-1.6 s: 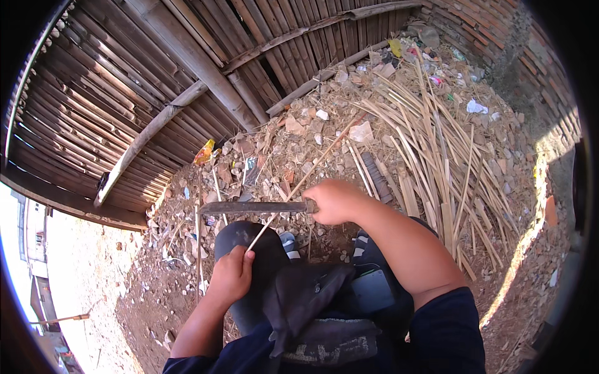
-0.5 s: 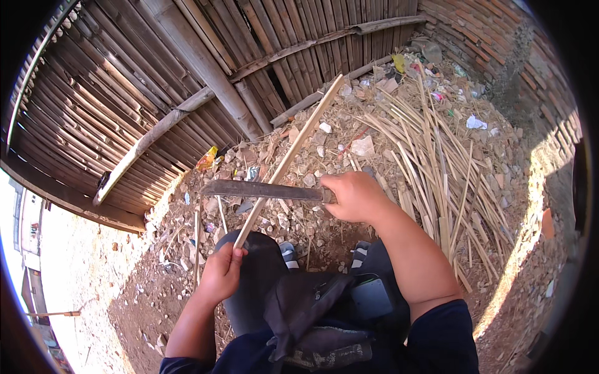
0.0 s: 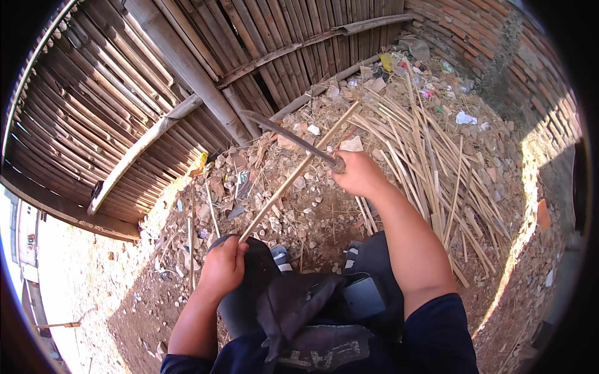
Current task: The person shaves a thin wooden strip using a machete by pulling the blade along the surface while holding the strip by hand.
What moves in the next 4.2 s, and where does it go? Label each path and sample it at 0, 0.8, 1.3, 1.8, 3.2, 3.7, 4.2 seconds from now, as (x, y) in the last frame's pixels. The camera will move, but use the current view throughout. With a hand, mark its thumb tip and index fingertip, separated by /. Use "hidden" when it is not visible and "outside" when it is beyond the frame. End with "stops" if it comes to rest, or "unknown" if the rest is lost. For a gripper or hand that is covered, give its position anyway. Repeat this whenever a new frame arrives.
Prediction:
machete: (295, 139) (369, 111) (415, 116) (459, 223) (491, 114) (520, 36) (366, 58)
shorter thin bamboo strip: (296, 174) (187, 204) (192, 255) hidden (184, 247) stops
longer thin bamboo strip: hidden hidden hidden (435, 239) (435, 129) (416, 89) (364, 58)
left hand: (243, 245)/(239, 249) (184, 261)/(188, 265) (217, 298)/(203, 291) (216, 303)/(214, 302) (366, 206)/(363, 175) (424, 165)/(422, 156) (249, 156)/(248, 171)
right hand: (333, 174)/(334, 161) (365, 154)/(370, 152) (406, 153)/(414, 154) (430, 266)/(439, 263) (435, 143)/(446, 143) (418, 54)/(436, 58) (369, 131)/(382, 133)

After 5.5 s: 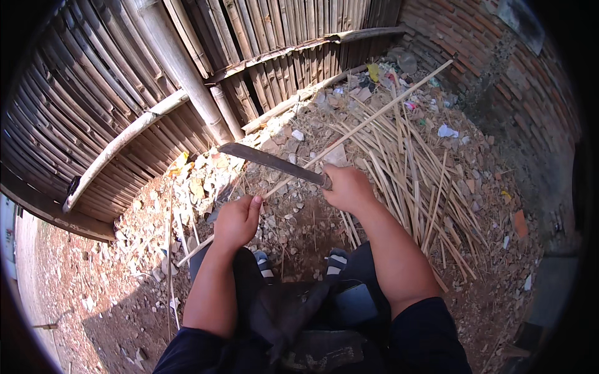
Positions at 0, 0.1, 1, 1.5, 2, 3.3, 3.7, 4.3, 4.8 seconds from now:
machete: (276, 164) (285, 153) (281, 155) (283, 153) (262, 190) (302, 112) (304, 112) (256, 210) (262, 174)
longer thin bamboo strip: (315, 160) (313, 161) (307, 155) (305, 160) (271, 183) (270, 210) (283, 199) (281, 195) (281, 192)
left hand: (259, 197)/(251, 211) (261, 197)/(252, 211) (253, 197)/(246, 212) (258, 200)/(249, 212) (204, 269)/(202, 281) (195, 316)/(196, 325) (213, 293)/(193, 276) (258, 234)/(259, 243) (270, 258)/(258, 244)
right hand: (328, 184)/(329, 168) (329, 188)/(328, 173) (328, 181)/(332, 170) (325, 186)/(325, 172) (320, 194)/(319, 181) (299, 190)/(304, 185) (299, 183)/(298, 181) (308, 217)/(308, 206) (303, 201)/(305, 193)

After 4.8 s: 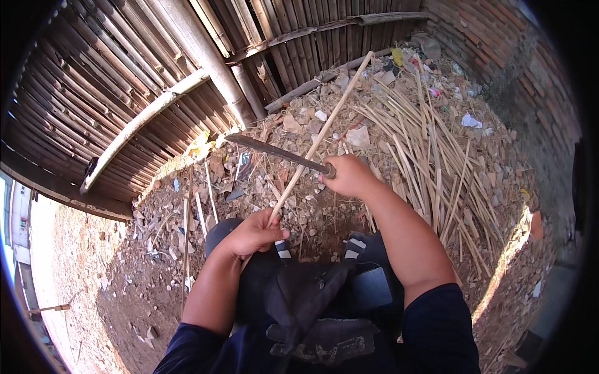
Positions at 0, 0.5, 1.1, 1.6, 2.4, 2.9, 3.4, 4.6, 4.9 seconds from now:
machete: (280, 153) (273, 172) (270, 171) (302, 132) (281, 168) (264, 186) (289, 147) (310, 137) (313, 125)
longer thin bamboo strip: (299, 171) (299, 172) (299, 172) (302, 174) (292, 173) (294, 178) (301, 181) stops
left hand: (286, 238)/(275, 224) (282, 243)/(271, 226) (287, 243)/(273, 229) (288, 245)/(275, 228) (274, 207)/(280, 216) (282, 210)/(279, 224) (289, 212)/(286, 226) stops
right hand: (322, 181)/(324, 173) (322, 181)/(323, 172) (321, 189)/(322, 181) (333, 171)/(334, 163) (331, 187)/(332, 175) (317, 192)/(318, 180) (324, 183)/(324, 173) (332, 175)/(333, 165) (340, 170)/(342, 159)

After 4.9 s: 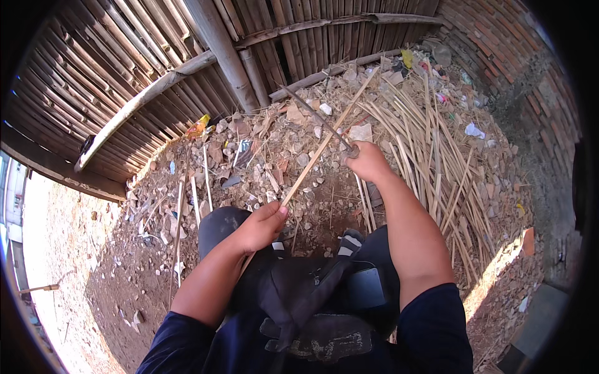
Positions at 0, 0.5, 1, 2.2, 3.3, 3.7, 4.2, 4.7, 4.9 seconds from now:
machete: (318, 118) (315, 102) (280, 162) (289, 164) (298, 150) (305, 133) (316, 128) (292, 151) (336, 108)
longer thin bamboo strip: (305, 171) (310, 173) (310, 163) (303, 187) (304, 192) (303, 189) (304, 184) (297, 187) (301, 183)
left hand: (286, 207)/(283, 222) (277, 228)/(278, 239) (307, 207)/(296, 210) (309, 231)/(300, 213) (285, 258)/(281, 241) (279, 262)/(274, 246) (283, 252)/(278, 239) stops
right hand: (342, 166)/(344, 155) (321, 168)/(324, 168) (325, 189)/(330, 177) (341, 182)/(341, 171) (351, 172)/(350, 160) (351, 167)/(351, 153) (352, 166)/(352, 150) (343, 169)/(345, 161) (358, 158)/(360, 144)

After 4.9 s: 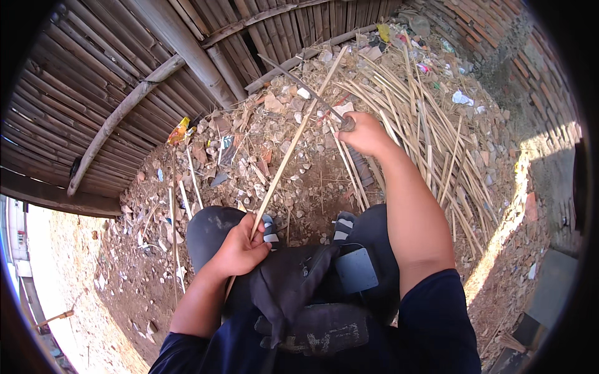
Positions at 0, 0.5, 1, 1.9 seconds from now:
machete: (307, 90) (271, 125) (248, 179) (308, 103)
longer thin bamboo strip: (280, 172) (275, 168) (271, 184) (278, 183)
right hand: (337, 138)/(338, 124) (321, 154)/(319, 136) (308, 173)/(307, 163) (322, 142)/(324, 132)

